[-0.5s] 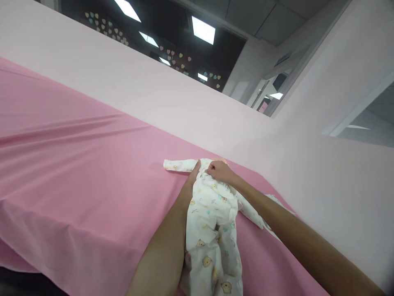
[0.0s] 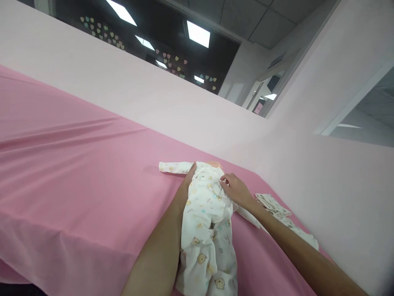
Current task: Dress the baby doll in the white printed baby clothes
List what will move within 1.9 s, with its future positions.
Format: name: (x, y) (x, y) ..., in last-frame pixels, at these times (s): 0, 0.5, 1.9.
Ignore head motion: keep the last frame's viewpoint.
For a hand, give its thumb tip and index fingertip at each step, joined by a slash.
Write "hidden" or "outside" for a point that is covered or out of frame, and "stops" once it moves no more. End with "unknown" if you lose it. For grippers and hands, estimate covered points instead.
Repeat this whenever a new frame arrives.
white printed baby shirt: (207, 184) (213, 182) (214, 190)
right hand: (222, 181)/(222, 181) (236, 171)/(233, 174) (237, 221)/(241, 230)

